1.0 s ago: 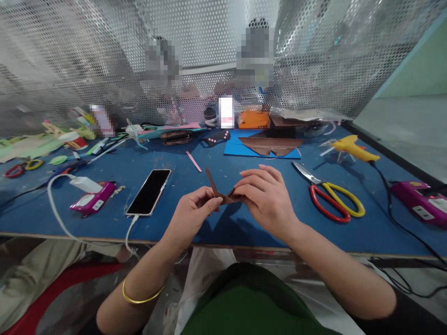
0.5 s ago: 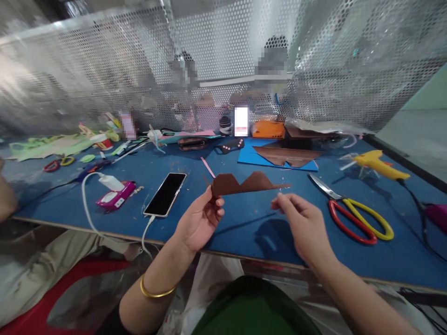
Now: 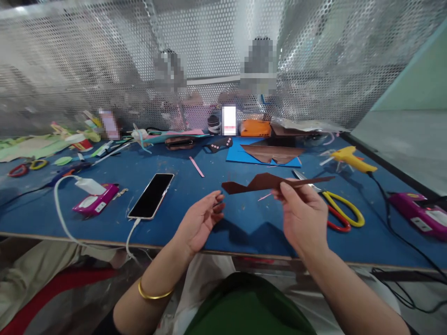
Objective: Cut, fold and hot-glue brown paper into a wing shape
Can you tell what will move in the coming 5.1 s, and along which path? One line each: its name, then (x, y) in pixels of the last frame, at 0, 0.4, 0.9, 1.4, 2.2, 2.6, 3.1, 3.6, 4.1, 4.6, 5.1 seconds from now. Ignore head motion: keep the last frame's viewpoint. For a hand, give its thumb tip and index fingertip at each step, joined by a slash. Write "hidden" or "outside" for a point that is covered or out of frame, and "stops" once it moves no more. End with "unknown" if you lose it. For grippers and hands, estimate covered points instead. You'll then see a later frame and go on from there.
brown folded paper strip: (271, 182) (246, 213) (245, 220) (246, 220) (245, 216) (245, 211) (249, 210) stops
left hand: (217, 195)/(218, 192) (236, 227)/(243, 221) (237, 235)/(247, 234) (241, 234)/(244, 236) (242, 229)/(244, 234) (242, 226)/(243, 233) (238, 228)/(240, 231) (238, 226)/(239, 233) (240, 226)/(239, 233) (242, 227)/(236, 231) (241, 235)/(246, 229)
right hand: (281, 184)/(284, 182) (260, 231)/(249, 227) (257, 237)/(250, 236) (255, 233)/(250, 235) (257, 233)/(251, 234) (256, 229)/(253, 235) (255, 228)/(256, 237) (253, 229)/(256, 235) (255, 228)/(258, 239) (254, 228)/(258, 231) (255, 227)/(257, 231)

